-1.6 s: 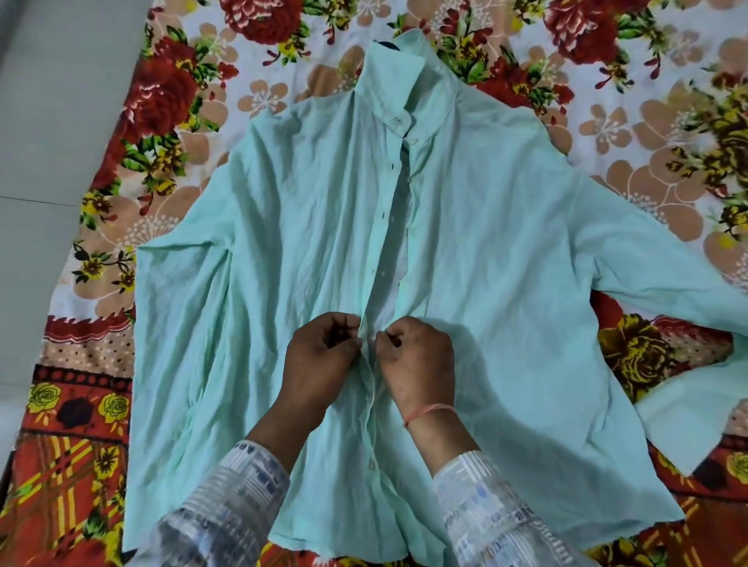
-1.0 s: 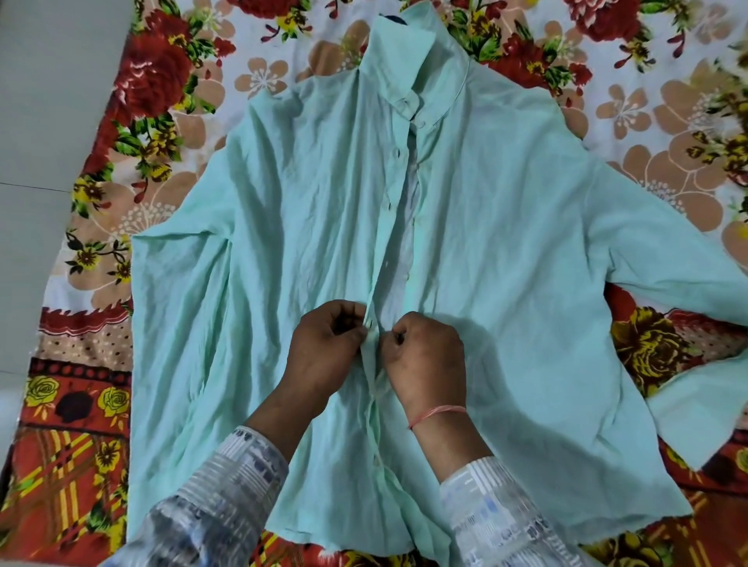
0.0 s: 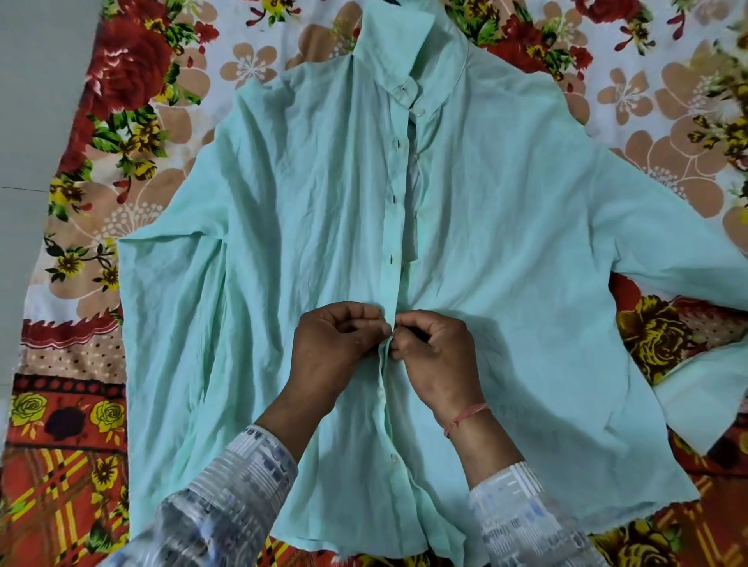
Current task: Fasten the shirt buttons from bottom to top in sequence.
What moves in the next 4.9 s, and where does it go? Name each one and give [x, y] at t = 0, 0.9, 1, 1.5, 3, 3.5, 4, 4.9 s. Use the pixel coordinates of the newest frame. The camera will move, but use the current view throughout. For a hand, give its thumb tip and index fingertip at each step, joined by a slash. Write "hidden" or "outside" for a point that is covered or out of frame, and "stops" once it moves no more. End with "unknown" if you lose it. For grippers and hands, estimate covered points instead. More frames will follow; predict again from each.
mint green button-up shirt: [397, 295] [402, 287] [401, 287] [393, 280] [387, 286] [399, 285] [404, 281] [398, 274]
left hand: [387, 333]/[378, 320] [403, 254]/[390, 234] [403, 256]/[389, 236] [370, 258]/[368, 241] [380, 264]/[383, 249] [404, 193]/[393, 184] [386, 203]/[381, 190] [389, 196]/[387, 189]
right hand: [400, 330]/[387, 325] [420, 269]/[411, 271] [417, 259]/[410, 250] [403, 256]/[400, 263] [399, 256]/[402, 245] [412, 208]/[410, 209] [410, 210]/[403, 208] [410, 193]/[404, 187]

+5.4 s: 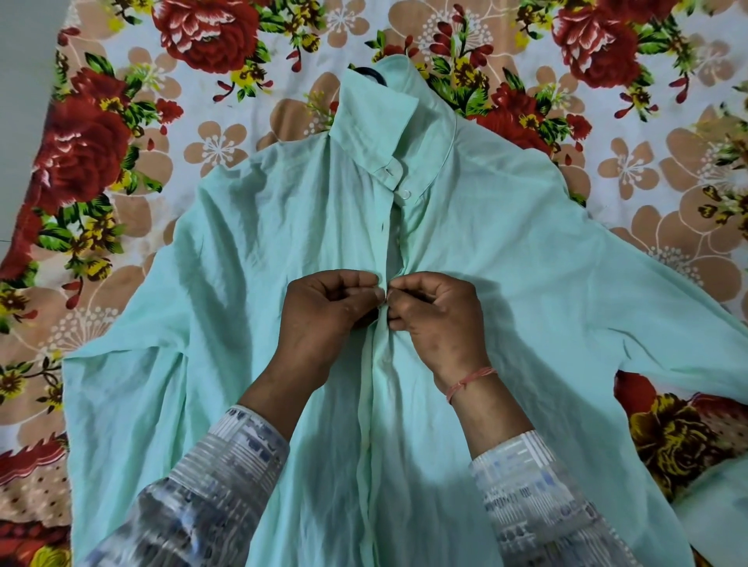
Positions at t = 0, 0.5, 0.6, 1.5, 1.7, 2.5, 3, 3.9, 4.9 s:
mint green button-up shirt: [381, 392] [382, 392] [382, 391] [380, 377] [380, 375] [384, 365] [379, 367] [380, 347] [386, 339]
left hand: [377, 296]/[373, 285] [382, 299]/[375, 283] [377, 299]/[376, 284] [403, 230]/[386, 215] [372, 226]/[374, 210] [380, 220]/[377, 207] [381, 231]/[376, 209] [377, 187]/[375, 178] [379, 179]/[367, 158]
right hand: [398, 295]/[392, 290] [391, 285]/[388, 296] [392, 284]/[393, 303] [410, 249]/[405, 243] [402, 233]/[405, 243] [401, 215]/[395, 214] [402, 224]/[388, 218] [417, 187]/[411, 187] [394, 163]/[392, 169]

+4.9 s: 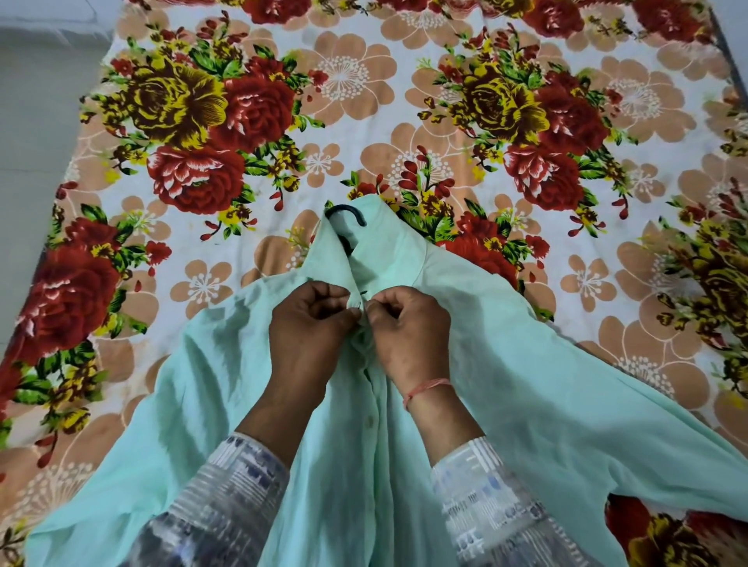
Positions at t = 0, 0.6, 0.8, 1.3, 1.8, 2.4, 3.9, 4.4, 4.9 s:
mint green button-up shirt: [372, 491] [371, 497] [371, 496] [369, 499] [368, 500] [365, 516] outside outside outside
left hand: [358, 317]/[345, 301] [352, 319]/[349, 306] [357, 321]/[350, 307] [360, 317]/[346, 303] [356, 310]/[348, 298] [368, 342]/[363, 328] outside outside outside
right hand: [371, 301]/[369, 306] [366, 306]/[357, 310] [371, 311]/[359, 315] [363, 299]/[361, 314] [361, 316]/[358, 314] [386, 323]/[391, 301] outside outside outside

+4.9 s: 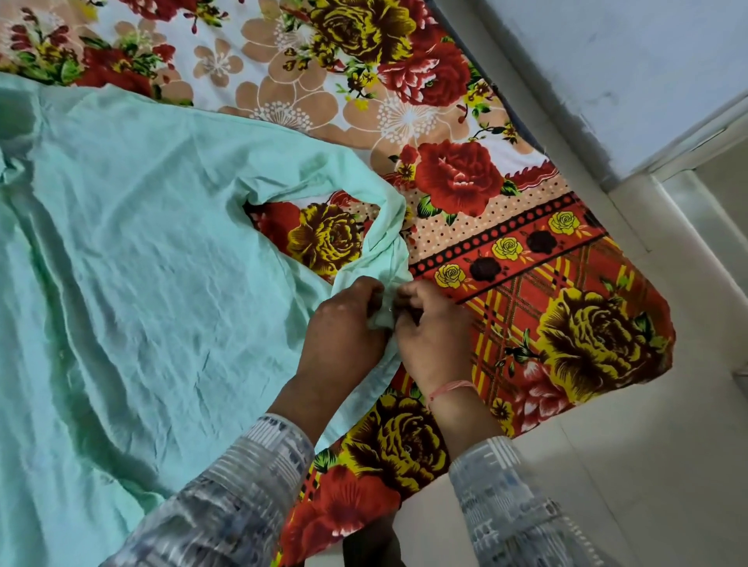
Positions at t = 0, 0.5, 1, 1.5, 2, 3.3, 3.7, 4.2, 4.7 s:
mint green button-up shirt: [88, 321] [85, 317] [86, 311] [84, 305] [85, 300] [87, 314] [88, 316] stops
left hand: [383, 322]/[381, 290] [379, 322]/[380, 293] [367, 282]/[371, 277] [368, 287]/[373, 274] [367, 280]/[370, 266] [350, 288]/[366, 274] [357, 291]/[372, 287] [365, 307]/[380, 265] [366, 304]/[380, 265]
right hand: [404, 308]/[398, 288] [400, 300]/[406, 299] [418, 299]/[414, 288] [388, 290]/[385, 286] [382, 284]/[378, 285] [373, 313]/[388, 283] [384, 307]/[402, 279] [400, 304]/[396, 282] [404, 309]/[403, 293]

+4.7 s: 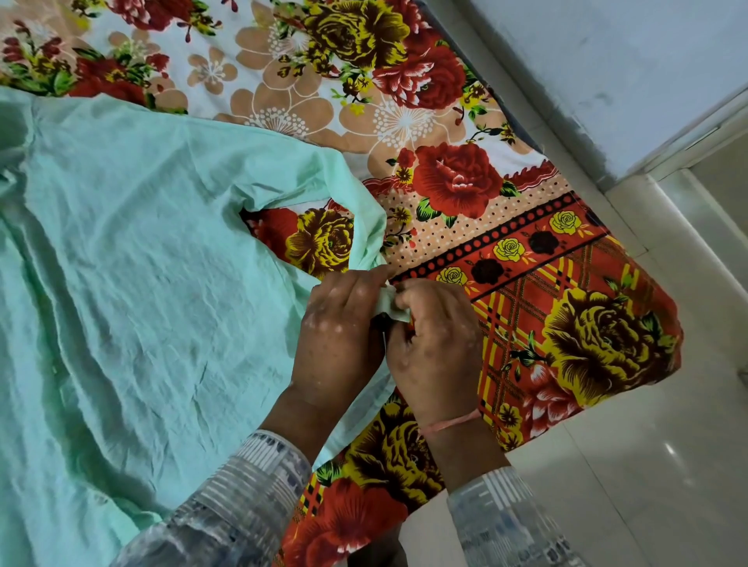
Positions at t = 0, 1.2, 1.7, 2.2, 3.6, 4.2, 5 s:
mint green button-up shirt: [76, 333] [68, 333] [73, 329] [72, 331] outside outside outside
left hand: [367, 309]/[381, 269] [355, 322]/[373, 282] [363, 312]/[381, 283] [356, 316]/[381, 290] outside outside outside
right hand: [406, 314]/[404, 297] [390, 305]/[386, 291] [396, 301]/[388, 294] [414, 308]/[401, 301] outside outside outside

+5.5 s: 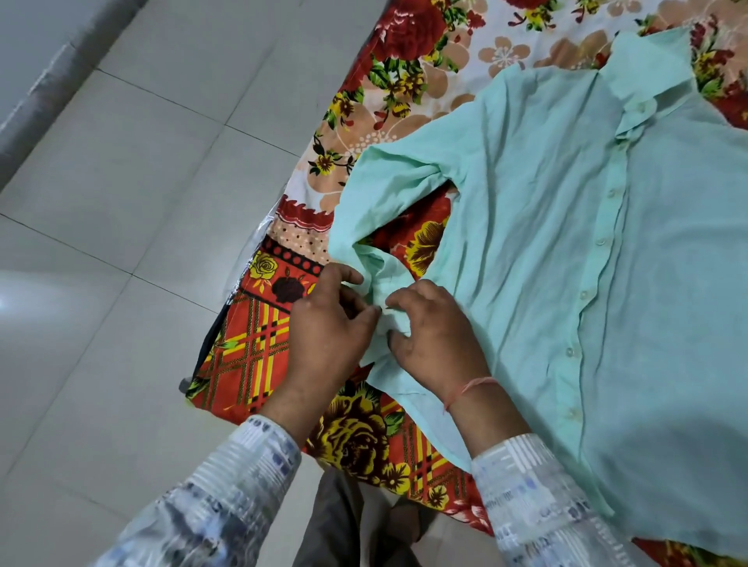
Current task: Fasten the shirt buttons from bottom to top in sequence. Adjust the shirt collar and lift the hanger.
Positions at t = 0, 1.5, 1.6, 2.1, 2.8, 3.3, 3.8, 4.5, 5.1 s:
mint green button-up shirt: [587, 295] [585, 294] [586, 294] [587, 294] [586, 291] [582, 290] [576, 280] [576, 280] [552, 258]
left hand: [372, 311]/[361, 285] [380, 316]/[368, 303] [381, 317]/[369, 306] [384, 318]/[367, 309] [353, 321]/[349, 311] [328, 356]/[340, 331] [439, 303]/[440, 275] [685, 82]/[685, 75] [667, 31]/[638, 52]
right hand: [398, 331]/[390, 307] [398, 311]/[394, 304] [397, 312]/[391, 307] [392, 318]/[394, 316] [405, 335]/[382, 322] [429, 332]/[417, 313] [480, 293]/[470, 271] [739, 81]/[728, 83] [681, 50]/[682, 62]

